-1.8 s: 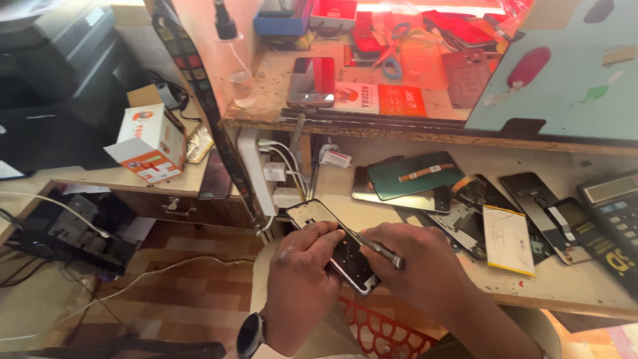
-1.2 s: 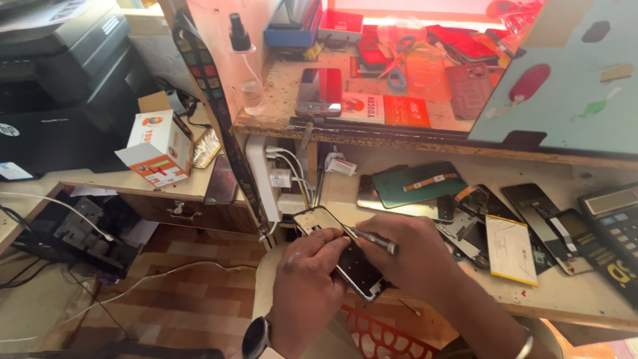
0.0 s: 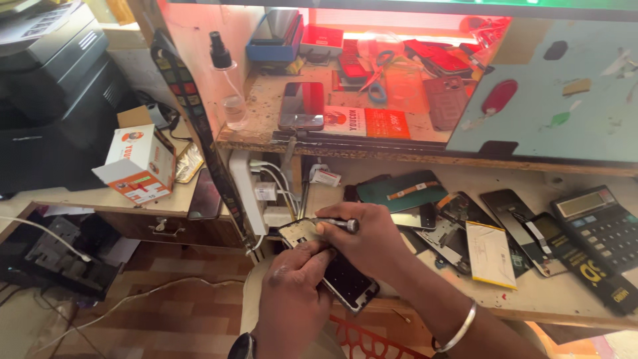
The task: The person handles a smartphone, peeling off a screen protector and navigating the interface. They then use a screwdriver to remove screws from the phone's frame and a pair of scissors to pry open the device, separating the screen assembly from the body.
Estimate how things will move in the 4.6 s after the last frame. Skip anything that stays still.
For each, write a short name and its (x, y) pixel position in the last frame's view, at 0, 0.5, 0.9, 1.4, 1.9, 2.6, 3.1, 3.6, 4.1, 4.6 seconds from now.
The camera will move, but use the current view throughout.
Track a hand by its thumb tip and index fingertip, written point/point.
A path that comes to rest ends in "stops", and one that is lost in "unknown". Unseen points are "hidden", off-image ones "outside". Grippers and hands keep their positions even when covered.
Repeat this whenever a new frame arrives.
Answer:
small metal screwdriver: (334, 223) (359, 247) (513, 291) outside outside outside hidden hidden hidden hidden
right hand: (320, 229)/(320, 216) (347, 253)/(344, 237) (501, 292)/(493, 270) outside outside outside (625, 252)/outside (369, 101)/(388, 81) (394, 78)/(407, 72) (366, 95)/(392, 73)

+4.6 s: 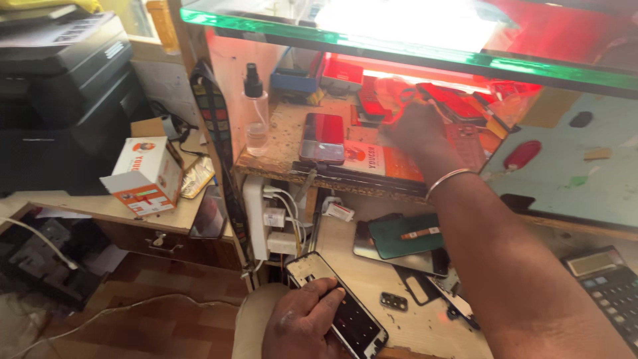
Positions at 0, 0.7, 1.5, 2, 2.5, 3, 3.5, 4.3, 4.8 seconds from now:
opened smartphone frame: (337, 304) (339, 288) stops
left hand: (338, 321)/(340, 286) (333, 308)/(340, 275) stops
right hand: (381, 127)/(409, 109) (409, 103)/(411, 101) outside outside unknown

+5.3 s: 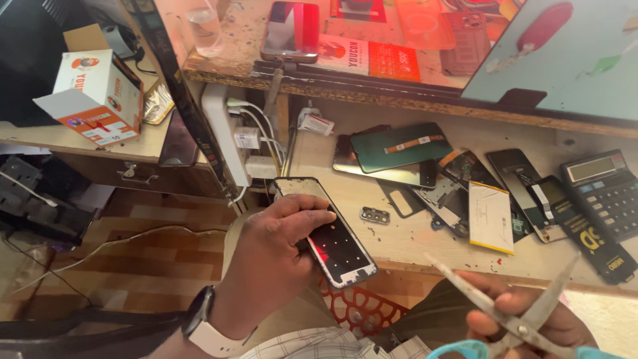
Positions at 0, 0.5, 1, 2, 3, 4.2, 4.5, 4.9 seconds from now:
blue-handled scissors: (520, 328) (448, 338) (445, 350) (437, 350) (425, 319) (432, 298) stops
left hand: (306, 245)/(333, 212) (321, 244)/(339, 218) (329, 245)/(340, 217) (333, 249)/(340, 218) (336, 239)/(339, 219) (332, 239)/(339, 214) stops
right hand: (520, 331)/(502, 294) (445, 340)/(438, 313) (464, 352)/(450, 333) (443, 339)/(440, 330) (410, 322)/(419, 301) (431, 304)/(439, 277) (426, 307)/(435, 279) (423, 304)/(432, 279)

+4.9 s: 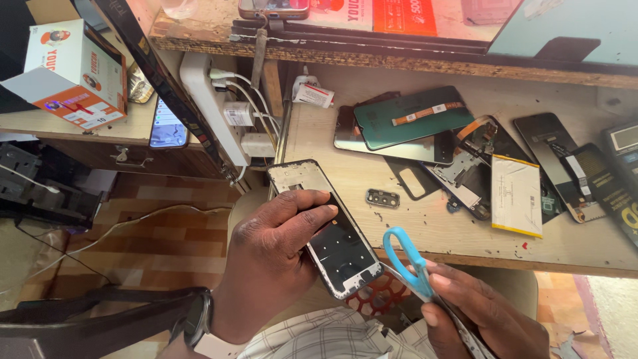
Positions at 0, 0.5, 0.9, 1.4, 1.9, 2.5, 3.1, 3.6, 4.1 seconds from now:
blue-handled scissors: (437, 299) (429, 302) (429, 301) (425, 301) (390, 300) (374, 280) (372, 263) (378, 248) (394, 230)
left hand: (327, 239)/(333, 208) (327, 238)/(333, 207) (327, 238)/(333, 208) (327, 238)/(333, 208) (324, 237)/(331, 208) (327, 230)/(326, 208) (331, 229)/(304, 221) (325, 229)/(298, 218) (321, 228)/(304, 213)
right hand: (430, 303)/(441, 276) (426, 308)/(445, 275) (422, 307)/(441, 275) (421, 309)/(435, 277) (394, 317)/(399, 297) (384, 303)/(385, 277) (382, 289)/(375, 255) (372, 255)/(369, 220) (367, 216)/(369, 192)

